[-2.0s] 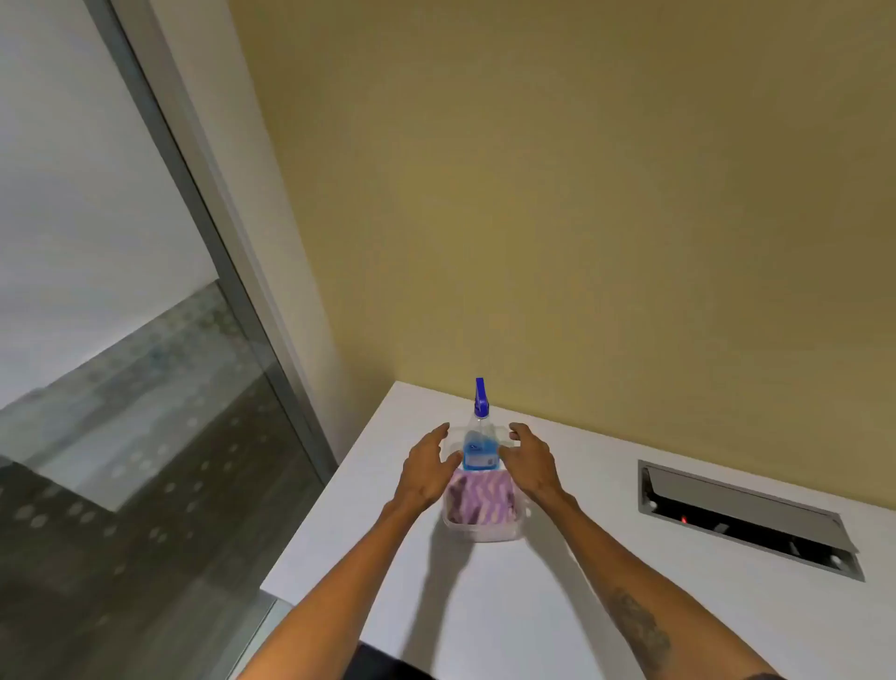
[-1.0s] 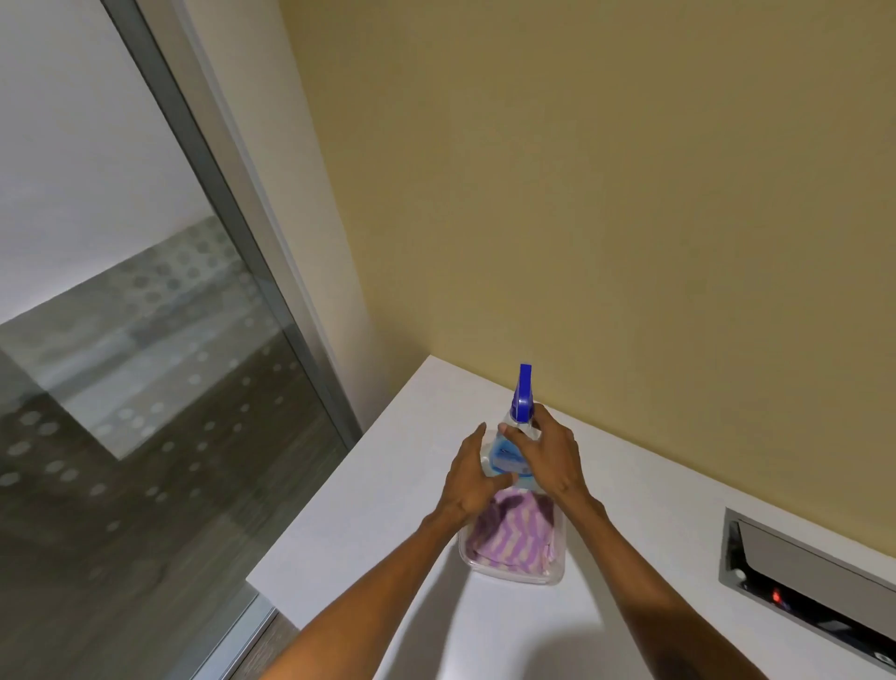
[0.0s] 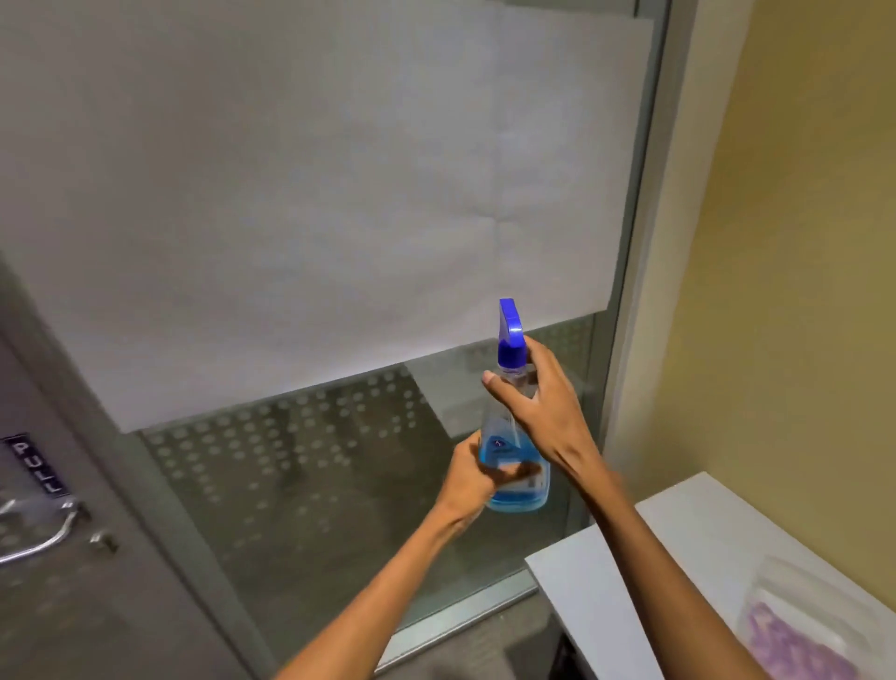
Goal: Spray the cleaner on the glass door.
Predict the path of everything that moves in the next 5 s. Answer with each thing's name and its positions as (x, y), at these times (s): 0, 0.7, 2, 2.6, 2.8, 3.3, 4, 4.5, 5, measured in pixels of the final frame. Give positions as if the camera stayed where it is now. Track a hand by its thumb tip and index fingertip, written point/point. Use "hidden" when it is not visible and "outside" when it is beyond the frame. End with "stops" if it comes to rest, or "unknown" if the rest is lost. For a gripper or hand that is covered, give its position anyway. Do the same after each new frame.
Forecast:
blue spray bottle of cleaner: (514, 415) outside outside outside outside outside outside outside outside
left hand: (532, 467)/(516, 443) outside outside outside outside outside outside outside outside
right hand: (484, 375)/(501, 347) outside outside outside outside outside outside outside outside

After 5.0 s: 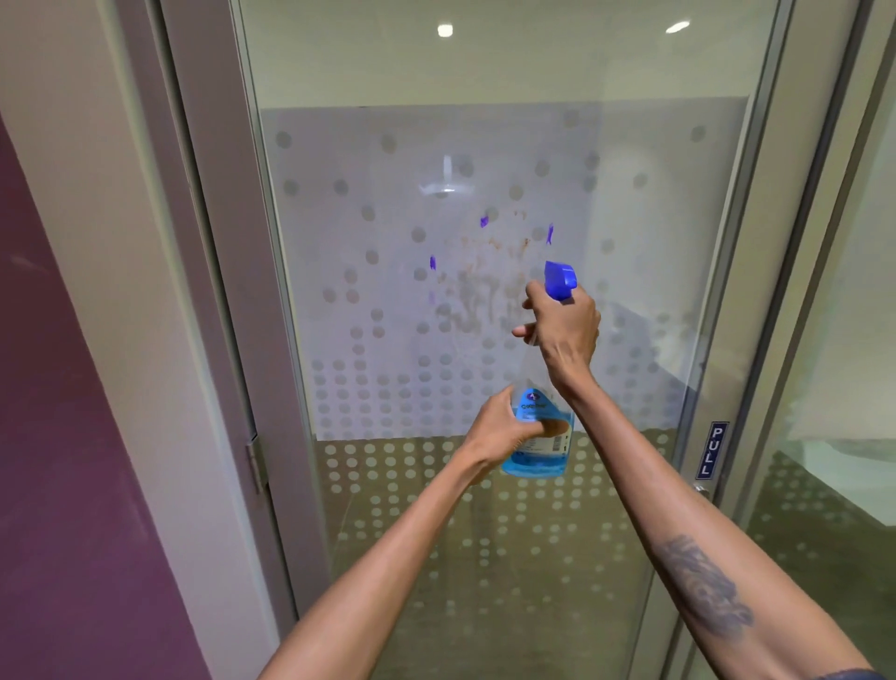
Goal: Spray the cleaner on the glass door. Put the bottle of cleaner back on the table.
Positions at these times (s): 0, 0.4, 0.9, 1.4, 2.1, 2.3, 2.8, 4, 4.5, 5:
blue spray bottle of cleaner: (545, 379) (556, 401) (563, 372) (823, 414) outside outside outside outside outside outside
left hand: (565, 427)/(541, 413) (574, 449)/(553, 435) (582, 425)/(561, 410) (817, 471)/(783, 446) outside outside outside outside outside outside
right hand: (533, 291)/(537, 308) (552, 319)/(550, 339) (556, 291)/(554, 310) (775, 352)/(789, 361) outside outside outside outside outside outside

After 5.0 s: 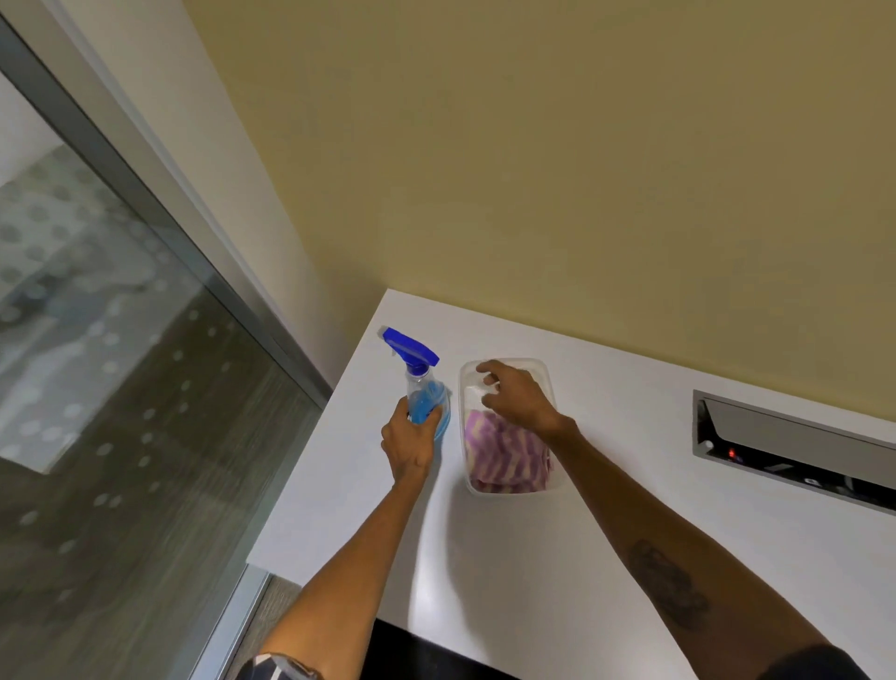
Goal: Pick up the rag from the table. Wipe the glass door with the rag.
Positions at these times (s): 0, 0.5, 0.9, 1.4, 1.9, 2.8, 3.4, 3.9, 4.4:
blue spray bottle of cleaner: (424, 393) (433, 402) (435, 400) (434, 414) (434, 414) hidden hidden hidden hidden
purple and white striped rag: (505, 453) (505, 453) (505, 454) (511, 438) (382, 538) hidden hidden hidden hidden
left hand: (438, 406)/(416, 400) (444, 413)/(421, 408) (446, 419)/(418, 409) (432, 448)/(408, 446) (199, 525)/(278, 502) unknown
right hand: (489, 401)/(483, 372) (506, 435)/(506, 399) (501, 444)/(507, 421) (514, 437)/(513, 404) (338, 554)/(342, 519) unknown

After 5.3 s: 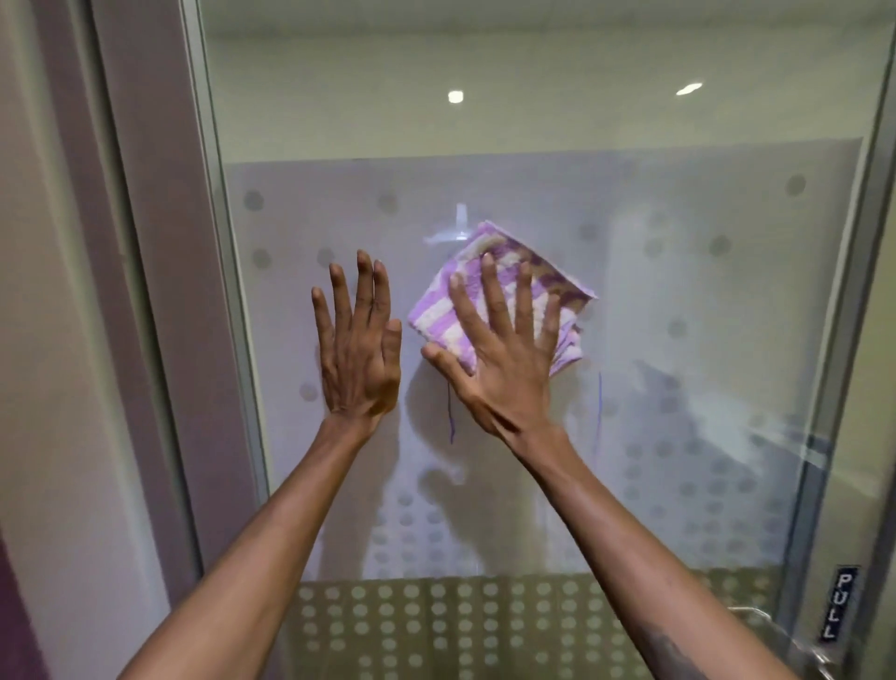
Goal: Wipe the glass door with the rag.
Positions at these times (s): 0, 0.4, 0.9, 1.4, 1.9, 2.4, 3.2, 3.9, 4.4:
purple and white striped rag: (501, 300) (571, 347) (557, 450) (491, 477) (545, 405) (672, 484) (563, 416) (525, 297) (493, 223)
right hand: (436, 346)/(459, 287) (514, 357)/(538, 310) (512, 476)/(507, 430) (458, 511)/(463, 461) (494, 416)/(518, 371) (618, 481)/(644, 439) (530, 441)/(539, 394) (477, 325)/(488, 274) (433, 275)/(443, 218)

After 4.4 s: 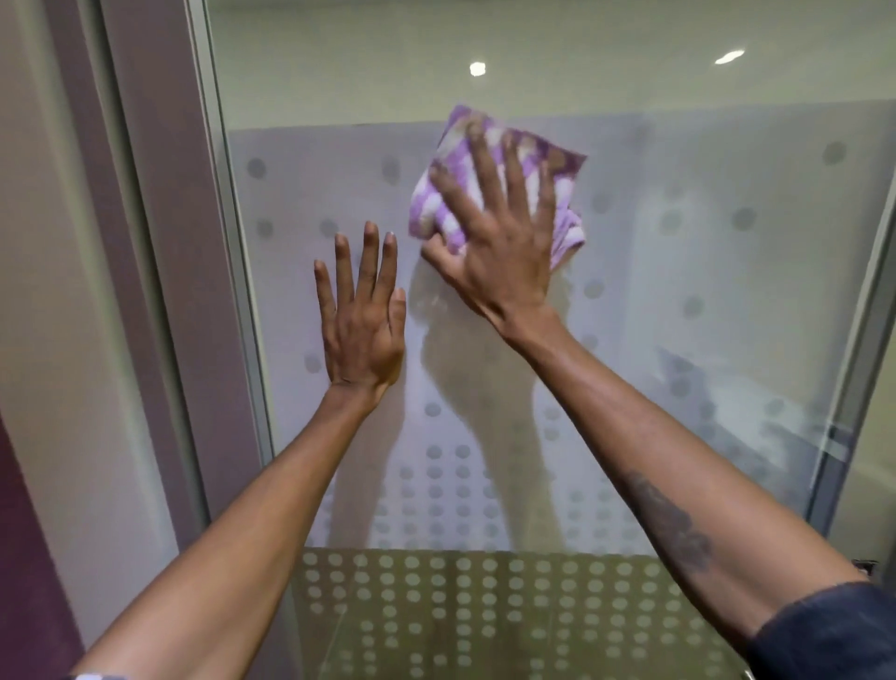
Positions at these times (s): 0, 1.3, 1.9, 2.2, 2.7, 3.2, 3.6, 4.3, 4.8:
purple and white striped rag: (497, 191) (437, 482) (682, 484) (524, 466) (613, 489) (579, 326) (740, 269) (474, 469) (631, 506)
right hand: (434, 246)/(446, 186) (419, 525)/(397, 480) (642, 452)/(682, 433) (466, 452)/(497, 419) (559, 501)/(572, 457) (530, 358)/(540, 311) (654, 276)/(691, 219) (457, 505)/(437, 484) (658, 463)/(639, 469)

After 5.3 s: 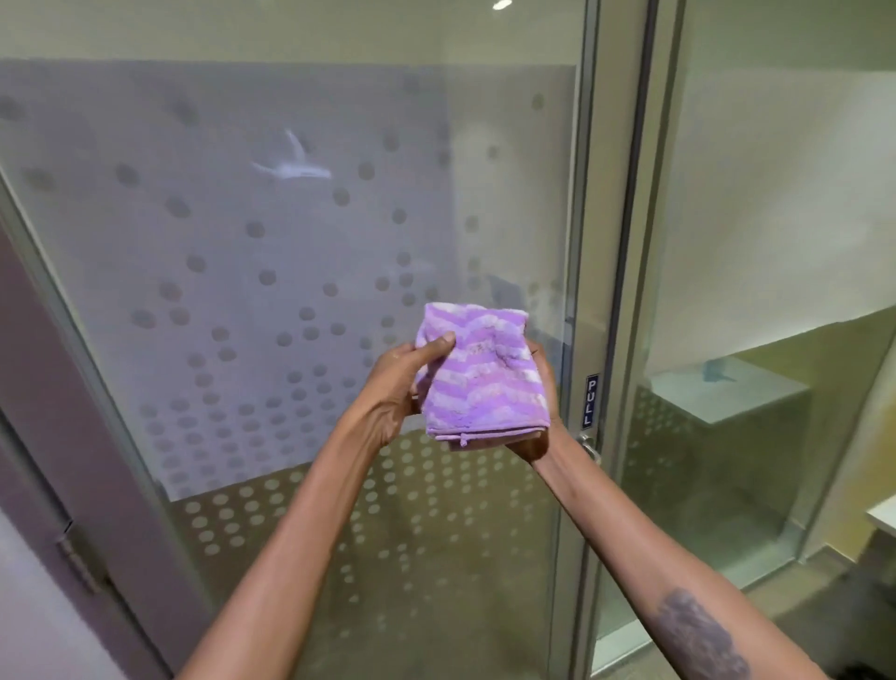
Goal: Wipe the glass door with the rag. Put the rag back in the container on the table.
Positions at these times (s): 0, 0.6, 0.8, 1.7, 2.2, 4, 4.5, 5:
purple and white striped rag: (480, 373) (728, 373) (856, 388) outside outside outside stops
left hand: (454, 341)/(455, 350) (728, 342)/(712, 347) (868, 372)/(848, 374) outside outside outside outside outside
right hand: (504, 364)/(452, 335) (764, 338)/(726, 351) outside/(848, 358) outside outside outside outside outside

